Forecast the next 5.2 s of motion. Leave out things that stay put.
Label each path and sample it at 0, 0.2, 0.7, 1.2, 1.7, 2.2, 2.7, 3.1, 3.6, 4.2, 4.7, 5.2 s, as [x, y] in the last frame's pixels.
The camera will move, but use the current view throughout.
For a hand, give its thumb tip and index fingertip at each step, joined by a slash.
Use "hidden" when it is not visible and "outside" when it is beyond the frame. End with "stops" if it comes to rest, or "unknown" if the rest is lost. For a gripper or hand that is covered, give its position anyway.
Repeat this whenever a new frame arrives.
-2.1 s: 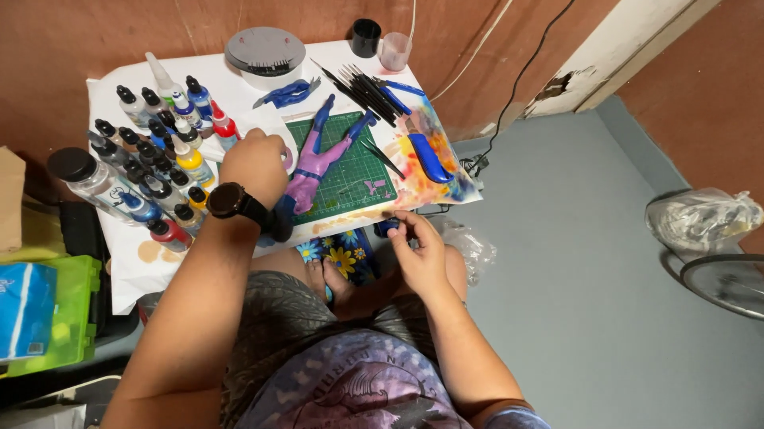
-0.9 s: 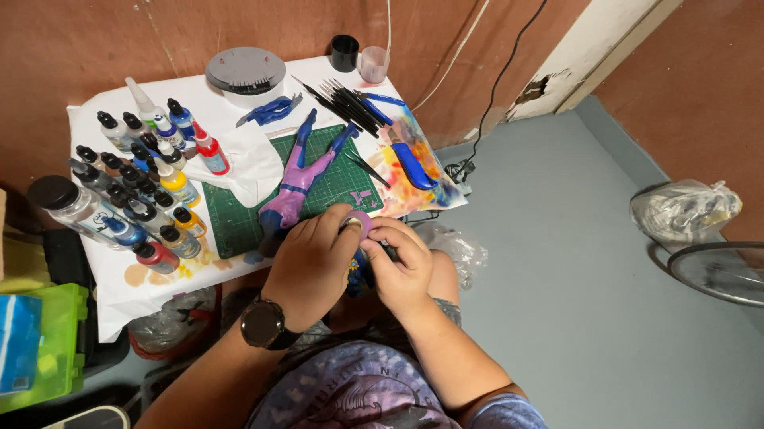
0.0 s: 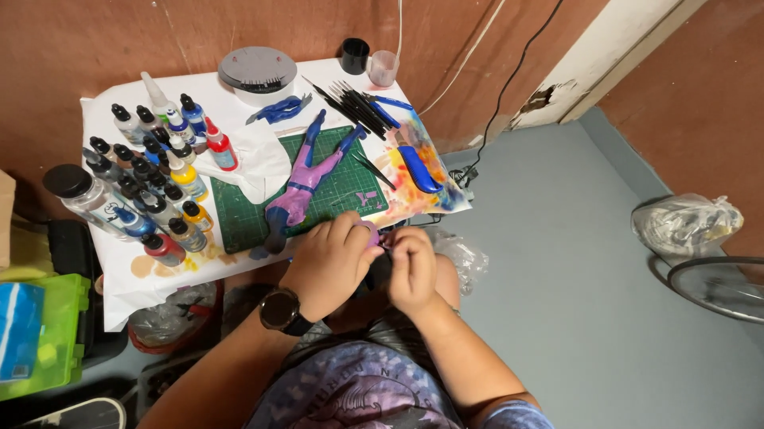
blue figurine masked with purple tape: [300, 187] [300, 187] [300, 187] [300, 187] [300, 187] [300, 187] [313, 180] [342, 216] [341, 220] [319, 242] [326, 207] [317, 221]
purple masking tape roll: [369, 235] [373, 245] [354, 239] [355, 254] [320, 223] [289, 199] [263, 180] stops
strip of purple masking tape: hidden [394, 243] [383, 253] [370, 264] [399, 281] [427, 297] [432, 238] [385, 224] [417, 230] [383, 213] [386, 226] [409, 242]
left hand: [378, 250]/[361, 242] [378, 258]/[363, 253] [361, 250]/[345, 256] [363, 271]/[344, 270] [329, 229]/[325, 238] [280, 173]/[265, 170] [317, 198]/[298, 173] [343, 236]/[335, 185] [340, 237]/[336, 186] [319, 258]/[325, 233] [310, 238]/[319, 202] [320, 230]/[335, 207]
right hand: [401, 245]/[393, 252] [416, 236]/[407, 244] [438, 252]/[432, 255] [369, 271]/[369, 261] [379, 353]/[371, 346] [423, 297]/[422, 284] [401, 272]/[456, 232] [361, 251]/[394, 222] [405, 256]/[429, 220] [390, 259]/[384, 187] [370, 270]/[401, 212] [399, 272]/[396, 256]

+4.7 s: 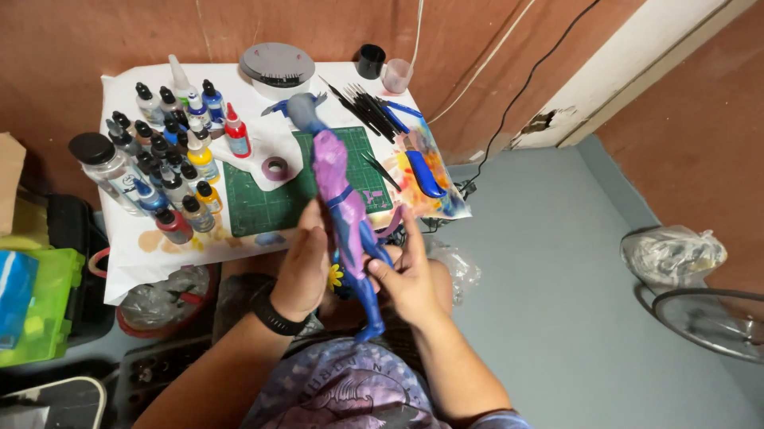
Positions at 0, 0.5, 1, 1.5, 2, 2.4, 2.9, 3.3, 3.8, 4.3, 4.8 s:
blue figurine masked with purple tape: [339, 197] [329, 209] [326, 210] [329, 211] [330, 215] [335, 224] [341, 225] [329, 212] [325, 211] [319, 208] [322, 216]
strip of purple masking tape: [392, 224] [415, 239] [382, 251] [352, 241] [346, 241] [347, 238] [348, 239] [346, 247] stops
left hand: [322, 225]/[331, 194] [329, 220]/[345, 201] [329, 216]/[339, 204] [321, 221]/[338, 198] [321, 229]/[335, 201] [331, 235]/[336, 202] [334, 238]/[338, 209] [318, 225]/[329, 196] [312, 226]/[325, 194] [308, 221]/[323, 195] [320, 225]/[324, 201]
right hand: [373, 266]/[408, 212] [403, 267]/[401, 251] [383, 258]/[382, 242] [359, 248]/[378, 218] [350, 244]/[368, 223] [349, 243]/[367, 227] [350, 244]/[365, 239] [356, 257]/[362, 256] [350, 254]/[361, 264] [350, 256]/[360, 252] [350, 257]/[351, 262]

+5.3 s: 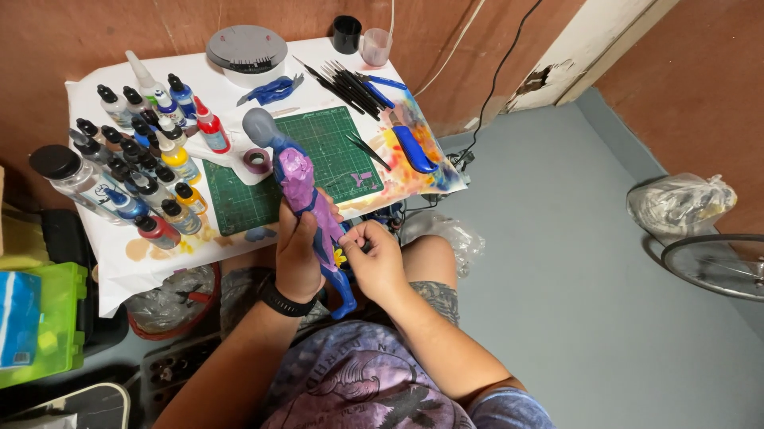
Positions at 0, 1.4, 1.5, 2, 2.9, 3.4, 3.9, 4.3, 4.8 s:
blue figurine masked with purple tape: [307, 205] [317, 205] [310, 202] [314, 201] [310, 195] [303, 188] [301, 195] [302, 194] [324, 214]
left hand: [307, 213]/[312, 192] [306, 215]/[323, 189] [305, 211]/[321, 186] [310, 206]/[324, 184] [314, 201]/[311, 181] [295, 198]/[320, 177] [288, 204]/[316, 188] [289, 204]/[317, 188] [313, 222]/[325, 203]
right hand: [344, 238]/[348, 240] [341, 224]/[346, 233] [340, 240]/[345, 235] [341, 254]/[350, 249] [343, 261]/[342, 250] [375, 248]/[384, 233] [371, 256]/[378, 242] [369, 258]/[380, 240] [347, 235]/[366, 220]

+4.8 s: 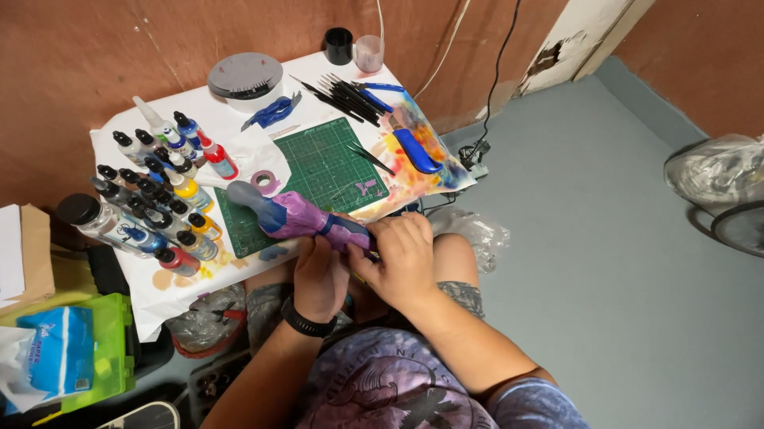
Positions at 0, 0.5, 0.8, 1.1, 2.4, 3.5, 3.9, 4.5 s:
blue figurine masked with purple tape: [327, 225] [310, 197] [319, 189] [334, 199] [328, 197] [317, 149] [307, 148] [300, 145]
purple masking tape roll: [264, 182] [264, 182] [264, 182] [264, 182] [264, 182] [269, 178] [269, 181] [313, 255]
left hand: [318, 234]/[328, 214] [296, 205]/[323, 187] [306, 193]/[334, 186] [320, 200]/[334, 203] [315, 198]/[327, 197] [270, 192]/[267, 186] [274, 189]/[269, 189] [327, 258]/[313, 261]
right hand: [351, 244]/[367, 227] [377, 276]/[384, 251] [377, 290]/[379, 283] [361, 299]/[351, 276] [402, 295]/[410, 302] [350, 204]/[350, 213] [340, 202]/[358, 198] [352, 254]/[353, 255]

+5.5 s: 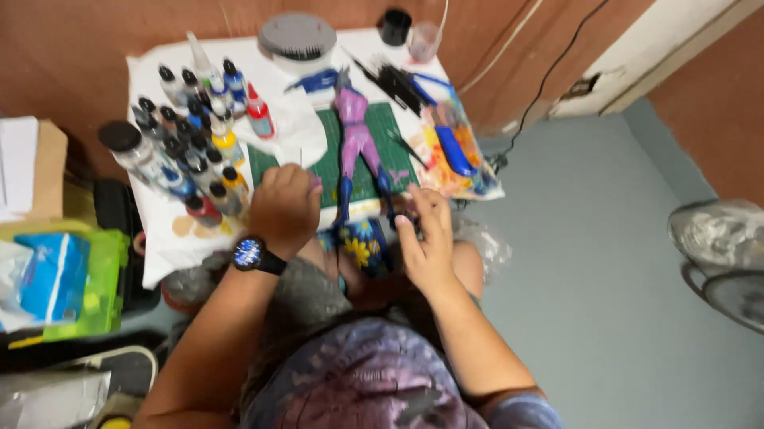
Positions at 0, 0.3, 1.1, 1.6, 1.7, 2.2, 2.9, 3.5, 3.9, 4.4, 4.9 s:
blue figurine masked with purple tape: [355, 124] [358, 130] [350, 128] [343, 140] [346, 143] [343, 154] [334, 166] [339, 186] [341, 192] [337, 199] [339, 206]
strip of purple masking tape: [413, 189] [413, 197] [414, 217] [436, 218] [437, 201] [410, 220] [416, 209] [414, 203] [415, 205] [420, 211] [421, 219]
left hand: [320, 184]/[304, 190] [324, 174]/[316, 171] [366, 160]/[363, 141] [368, 163]/[358, 153] [373, 165]/[360, 154] [373, 174]/[356, 157] [374, 177]/[339, 156] [383, 187]/[352, 176] [385, 190]/[361, 186] [382, 198]/[356, 195] [381, 204]/[352, 200]
right hand: [403, 217]/[413, 186] [376, 208]/[422, 163] [385, 227]/[410, 209] [425, 232]/[430, 206] [433, 230]/[430, 215] [414, 229]/[431, 190] [413, 213]/[434, 199] [408, 207]/[449, 207] [403, 206]/[446, 215] [406, 209]/[446, 225] [410, 213]/[446, 226]

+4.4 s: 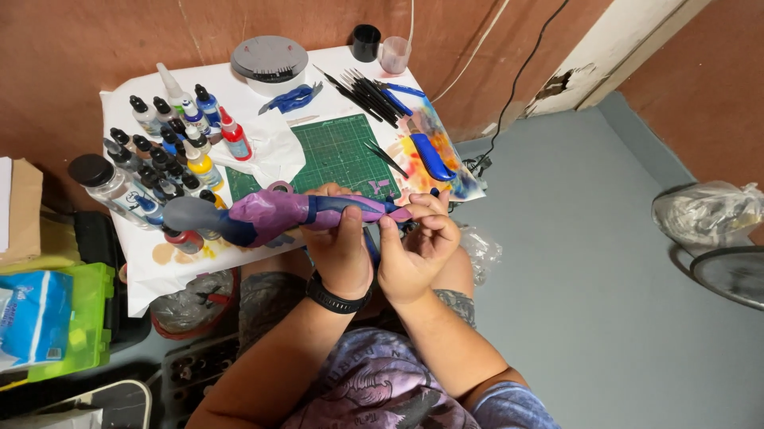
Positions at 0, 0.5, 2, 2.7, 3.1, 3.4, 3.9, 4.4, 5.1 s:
blue figurine masked with purple tape: [310, 210] [314, 216] [321, 211] [335, 291] [327, 203] [322, 176] [340, 126] [325, 136] [319, 135]
purple masking tape roll: [279, 188] [279, 188] [279, 188] [279, 188] [279, 188] [279, 188] [284, 190] [288, 192] [310, 222]
strip of purple masking tape: [396, 214] [398, 222] [381, 226] hidden hidden hidden hidden hidden hidden
left hand: [357, 204]/[331, 203] [356, 210]/[327, 209] [362, 212]/[331, 202] [390, 306]/[340, 264] [367, 211]/[345, 200] [354, 190]/[333, 174] [292, 207]/[292, 186] [291, 202]/[287, 200] [328, 229]/[309, 237]
right hand: [383, 214]/[423, 226] [386, 217]/[422, 227] [377, 237]/[379, 208] [376, 274]/[382, 254] [374, 238]/[382, 220] [369, 218]/[371, 203] [375, 168]/[376, 185] [359, 161]/[369, 160] [357, 225]/[356, 229]

